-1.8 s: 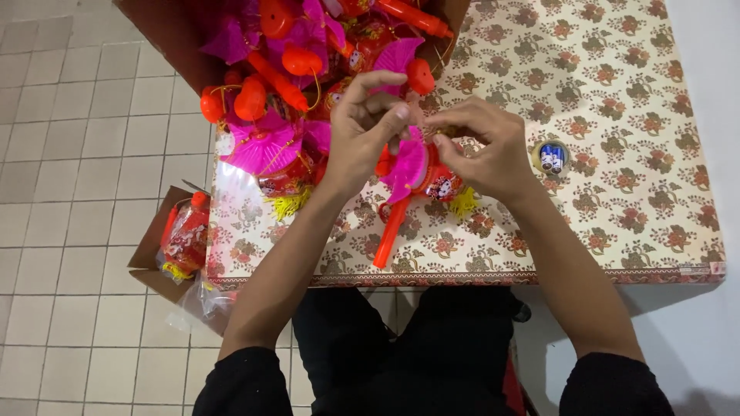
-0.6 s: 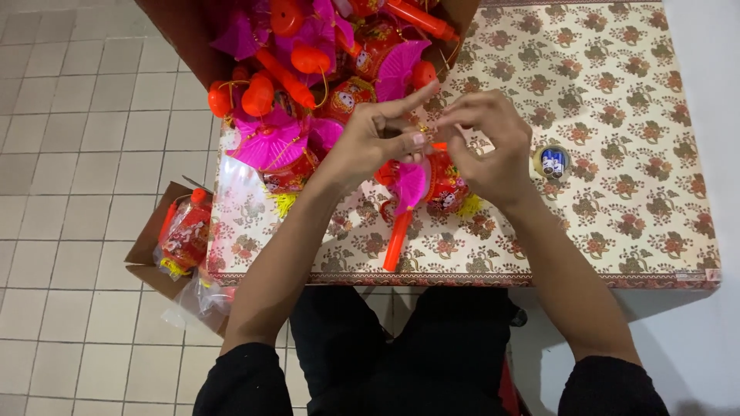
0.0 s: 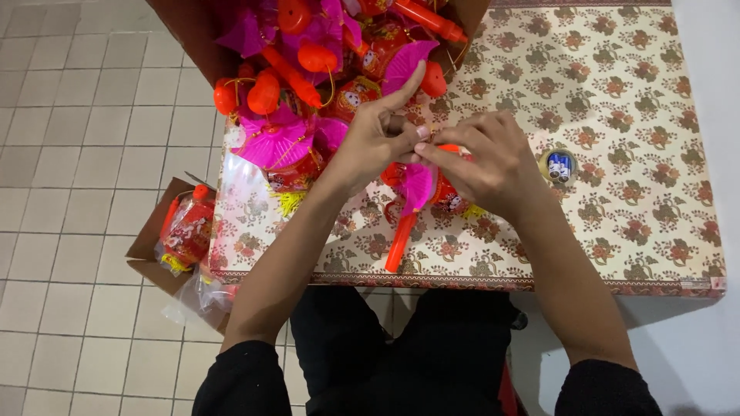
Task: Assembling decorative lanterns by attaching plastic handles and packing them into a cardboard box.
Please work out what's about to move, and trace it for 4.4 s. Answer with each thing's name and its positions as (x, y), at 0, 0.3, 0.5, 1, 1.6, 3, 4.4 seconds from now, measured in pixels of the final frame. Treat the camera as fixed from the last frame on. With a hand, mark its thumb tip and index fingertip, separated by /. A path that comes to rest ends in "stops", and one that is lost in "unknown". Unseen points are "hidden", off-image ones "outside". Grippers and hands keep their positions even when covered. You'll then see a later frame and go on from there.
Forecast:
left hand: (429, 132)/(421, 65) (437, 142)/(422, 60) (437, 146)/(413, 45) (443, 142)/(407, 41) (441, 143)/(411, 43) (430, 146)/(416, 45) (425, 156)/(428, 156)
right hand: (430, 157)/(422, 149) (431, 155)/(436, 147) (438, 145)/(441, 143) (463, 144)/(458, 158) (461, 151)/(450, 154) (438, 139)/(454, 132) (439, 136)/(463, 125)

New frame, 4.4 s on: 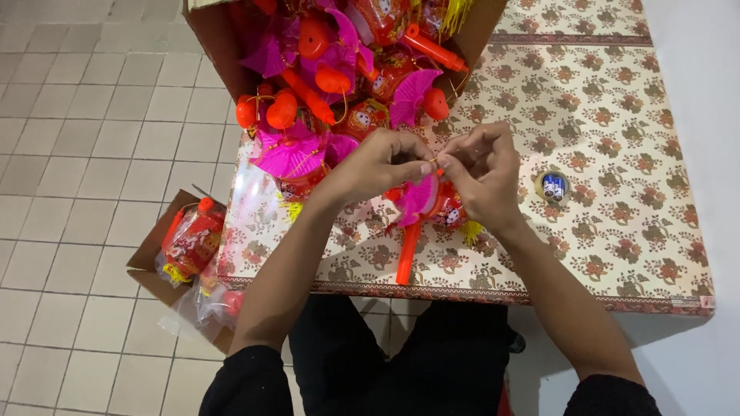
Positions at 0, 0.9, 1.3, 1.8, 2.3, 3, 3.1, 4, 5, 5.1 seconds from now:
red lantern with pink roof and handle: (435, 200) (433, 196) (434, 196) (434, 193) (434, 195) (428, 197) (428, 197) (431, 180) (435, 193) (437, 191)
left hand: (430, 172)/(433, 172) (418, 157)/(434, 154) (415, 148)/(431, 153) (425, 144)/(439, 146) (430, 147)/(428, 149) (423, 157)/(422, 166) (423, 156)/(424, 164) (399, 147)/(401, 156) (429, 165)/(432, 164) (425, 162)/(431, 157)
right hand: (443, 155)/(465, 145) (438, 158)/(455, 145) (440, 157)/(459, 132) (442, 148)/(455, 128) (437, 164)/(450, 135) (427, 169)/(431, 162) (430, 166)/(432, 161) (455, 154)/(458, 157) (439, 158)/(441, 157) (437, 154)/(441, 151)

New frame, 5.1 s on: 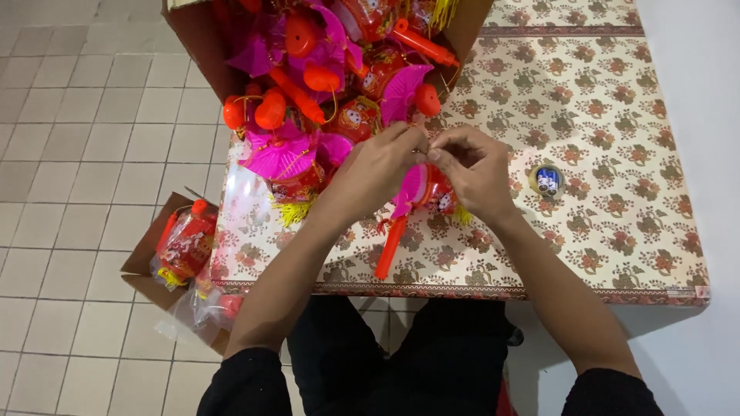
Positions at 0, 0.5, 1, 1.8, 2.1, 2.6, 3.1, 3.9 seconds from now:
red lantern with pink roof and handle: (428, 188) (426, 188) (421, 196) (427, 194) (426, 191) (428, 181) (440, 168) (427, 179)
left hand: (415, 159)/(421, 154) (419, 150)/(420, 152) (427, 156)/(428, 156) (425, 160)/(429, 161) (424, 158)/(427, 153) (410, 140)/(413, 137) (414, 141)/(418, 147) (402, 176)/(416, 152)
right hand: (427, 151)/(431, 148) (428, 152)/(430, 149) (438, 154)/(438, 151) (438, 157)/(434, 155) (435, 157)/(432, 152) (447, 143)/(448, 146) (463, 125)/(465, 130) (419, 187)/(423, 153)

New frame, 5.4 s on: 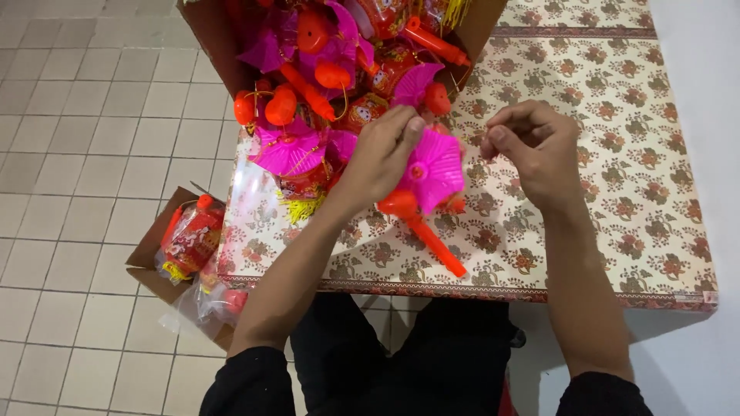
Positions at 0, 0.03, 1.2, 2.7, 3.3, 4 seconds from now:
red lantern with pink roof and handle: (431, 169) (429, 171) (417, 180) (417, 177) (488, 126) (442, 106)
left hand: (418, 121)/(420, 144) (417, 121)/(418, 147) (428, 129)/(422, 161) (412, 121)/(423, 144) (383, 118)/(422, 67) (445, 157)/(386, 60)
right hand: (490, 130)/(490, 128) (488, 132)/(487, 131) (443, 164)/(446, 162) (427, 219)/(419, 150) (525, 150)/(497, 99) (487, 138)/(497, 106)

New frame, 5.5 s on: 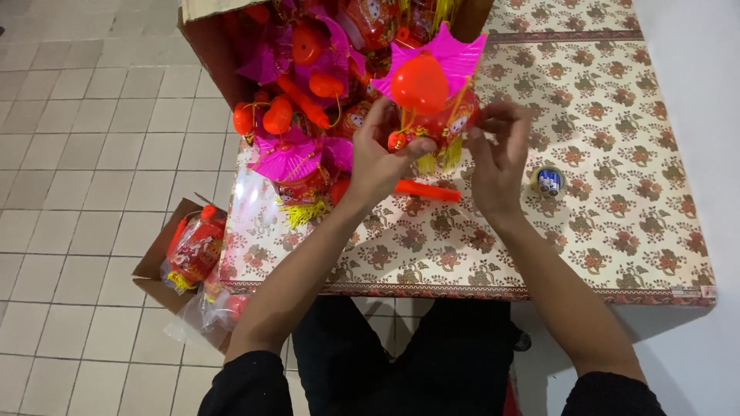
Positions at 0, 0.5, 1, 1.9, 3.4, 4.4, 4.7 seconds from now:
red lantern with pink roof and handle: (436, 98) (434, 93) (445, 101) (473, 108) (520, 139) (493, 97) (489, 93)
left hand: (436, 144)/(408, 89) (437, 154)/(397, 100) (443, 159)/(409, 101) (429, 144)/(421, 134) (426, 141)/(427, 127) (452, 158)/(435, 104) (445, 149)/(437, 135)
right hand: (475, 126)/(480, 114) (459, 147)/(463, 156) (428, 169)/(482, 97) (463, 154)/(491, 110) (518, 199)/(522, 170) (512, 127)/(501, 102) (519, 119)/(502, 96)

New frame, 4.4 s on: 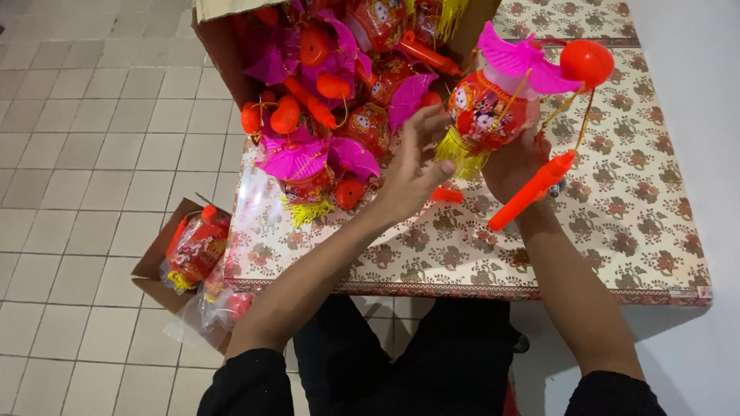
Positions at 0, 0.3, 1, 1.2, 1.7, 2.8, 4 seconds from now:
red lantern with pink roof and handle: (497, 102) (494, 98) (523, 97) (497, 112) (547, 98) (519, 85) (494, 91)
left hand: (458, 161)/(440, 108) (451, 151)/(442, 138) (445, 147)/(462, 140) (453, 159)/(455, 158) (471, 183)/(467, 184) (464, 167)/(465, 174) (449, 152)/(417, 136)
right hand: (516, 131)/(505, 107) (523, 124)/(506, 101) (565, 109)/(527, 80) (536, 130)/(507, 102) (585, 126)/(523, 73) (481, 137)/(481, 111) (496, 128)/(534, 79)

